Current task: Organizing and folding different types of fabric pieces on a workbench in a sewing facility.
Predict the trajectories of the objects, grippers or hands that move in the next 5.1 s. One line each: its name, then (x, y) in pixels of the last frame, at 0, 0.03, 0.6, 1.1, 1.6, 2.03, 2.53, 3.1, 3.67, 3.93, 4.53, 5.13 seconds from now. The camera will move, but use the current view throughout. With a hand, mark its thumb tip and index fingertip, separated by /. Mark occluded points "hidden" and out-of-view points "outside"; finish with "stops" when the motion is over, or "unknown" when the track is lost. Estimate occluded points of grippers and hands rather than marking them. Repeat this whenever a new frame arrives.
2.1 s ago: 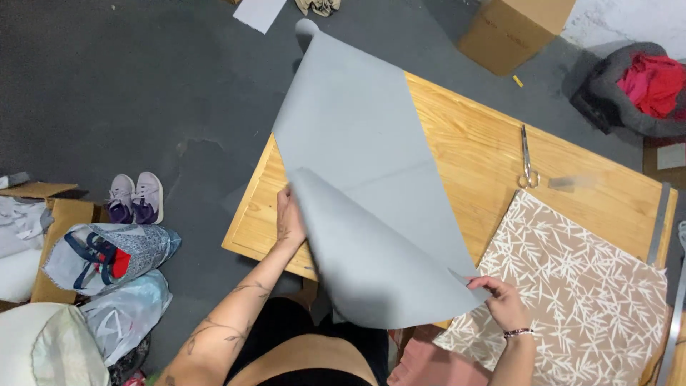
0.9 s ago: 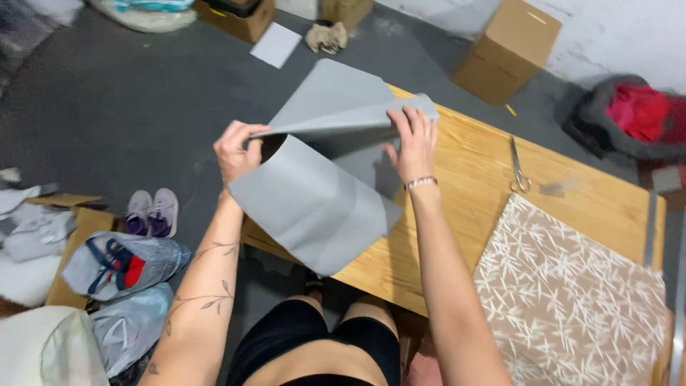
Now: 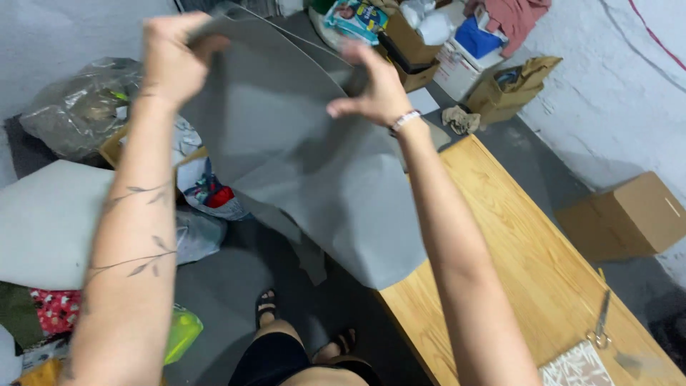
large gray fabric sheet: (305, 150) (300, 147) (194, 76) (179, 51) (222, 82) (320, 131) (399, 179) (452, 212) (443, 259) (433, 252) (445, 256) (436, 265)
right hand: (328, 115)/(339, 45) (331, 119)/(341, 62) (262, 154)/(291, 128) (282, 128)/(296, 75) (332, 180)/(347, 174) (504, 256)/(532, 253) unknown

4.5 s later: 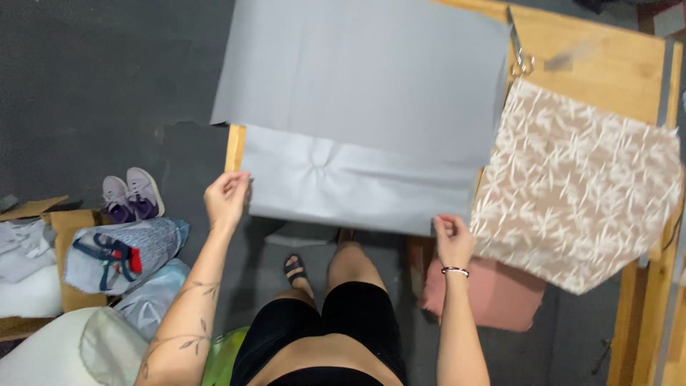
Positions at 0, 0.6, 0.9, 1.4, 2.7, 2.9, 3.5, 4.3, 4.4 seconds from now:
large gray fabric sheet: (359, 118) (362, 126) (361, 122) (340, 119) (371, 154) (362, 153) (372, 162) (348, 216) (347, 216)
left hand: (247, 174)/(247, 172) (258, 205)/(248, 200) (247, 203)/(248, 197) (224, 185)/(229, 181) (264, 150)/(266, 141) (275, 202)/(276, 178) (285, 208)/(286, 204) (290, 342)/(295, 343) (289, 360)/(290, 355)
right hand: (436, 216)/(439, 216) (417, 229)/(431, 226) (411, 232)/(439, 228) (410, 238)/(421, 230) (522, 235)/(536, 212) (474, 248)/(502, 211) (523, 230)/(531, 229) (388, 352)/(408, 298) (368, 347)/(357, 312)

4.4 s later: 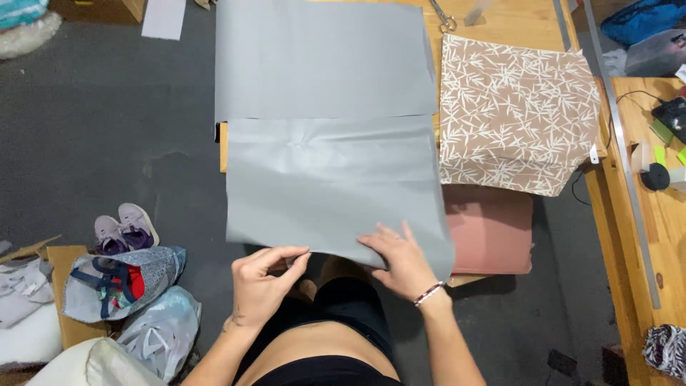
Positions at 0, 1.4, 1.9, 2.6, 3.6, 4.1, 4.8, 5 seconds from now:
large gray fabric sheet: (332, 134) (322, 92) (327, 112) (329, 104) (328, 93) (326, 89) (311, 78) (313, 63)
left hand: (306, 256)/(306, 250) (251, 153)/(234, 146) (244, 175)/(230, 169) (290, 161)/(280, 164) (273, 141)/(266, 149) (273, 132)/(267, 137) (248, 89)/(271, 112) (236, 23)/(279, 32)
right hand: (380, 274)/(361, 239) (347, 1)/outside (336, 49)/(336, 47) (322, 50)/(307, 43) (314, 196)/(303, 168) (305, 170)/(304, 166) outside (323, 22)/(308, 11)

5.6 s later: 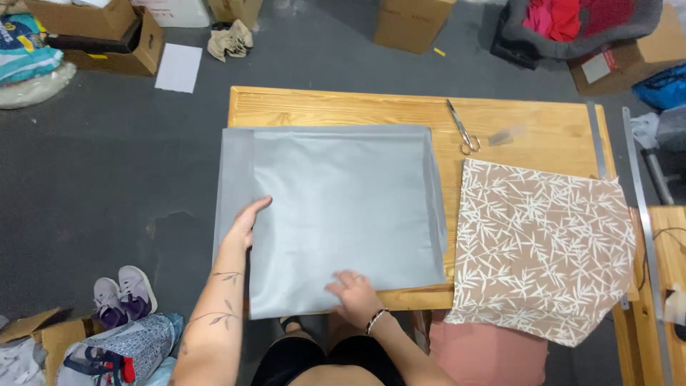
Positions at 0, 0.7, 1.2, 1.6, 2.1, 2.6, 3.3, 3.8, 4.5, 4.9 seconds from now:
large gray fabric sheet: (334, 214) (338, 213) (340, 212) (334, 212) (361, 231) (340, 220) (320, 215) (320, 200) (326, 217) (330, 211)
left hand: (268, 197)/(266, 200) (247, 221)/(227, 203) (225, 261)/(224, 273) (223, 260)/(209, 256) (182, 257)/(191, 259) (193, 230)/(191, 227) (173, 253)/(163, 249) (203, 276)/(199, 270) (206, 251)/(210, 257) (250, 256)/(240, 255)
right hand: (334, 308)/(327, 289) (399, 258)/(419, 241) (434, 250)/(461, 249) (419, 246)/(434, 242) (474, 269)/(494, 268) (446, 264)/(468, 261) (344, 310)/(327, 283) (344, 263)/(336, 248) (338, 327)/(326, 284) (335, 323)/(326, 282)

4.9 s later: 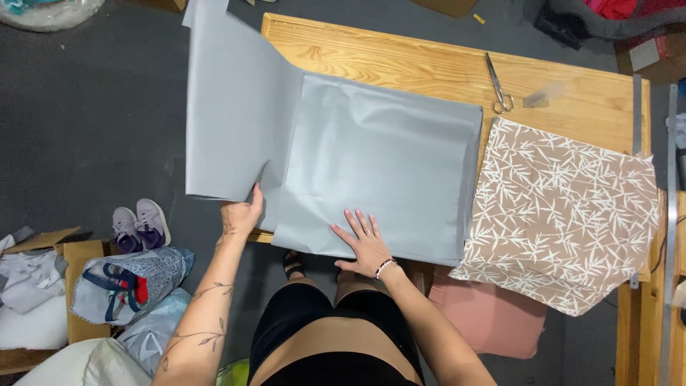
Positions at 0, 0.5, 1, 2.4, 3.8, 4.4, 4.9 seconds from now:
large gray fabric sheet: (343, 159) (332, 156) (361, 164) (400, 165) (389, 173) (392, 177) (395, 181)
left hand: (260, 193)/(250, 192) (243, 181)/(225, 186) (248, 199)/(261, 179) (373, 185)/(378, 155) (387, 214)/(389, 184) (350, 194)/(353, 195) (345, 238)/(351, 225)
right hand: (335, 265)/(331, 226) (338, 261)/(331, 225) (336, 264)/(332, 225) (346, 235)/(345, 216) (425, 190)/(430, 194) (433, 183)/(433, 188) (435, 180)/(436, 185)

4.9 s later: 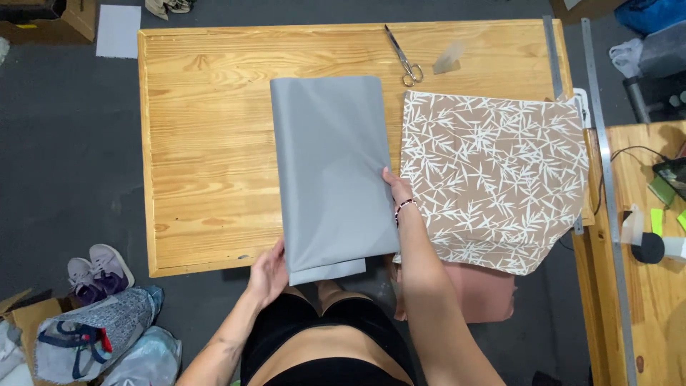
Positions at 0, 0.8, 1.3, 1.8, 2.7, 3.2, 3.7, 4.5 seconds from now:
large gray fabric sheet: (334, 177) (334, 175) (323, 187) (324, 225) hidden hidden hidden hidden
left hand: (288, 248)/(295, 231) (281, 280)/(279, 240) (283, 188)/(281, 181) (285, 209)/(300, 190) unknown
right hand: (378, 166)/(382, 170) (382, 173)/(396, 172) (361, 183)/(375, 177) (351, 271)/(363, 266) outside unknown

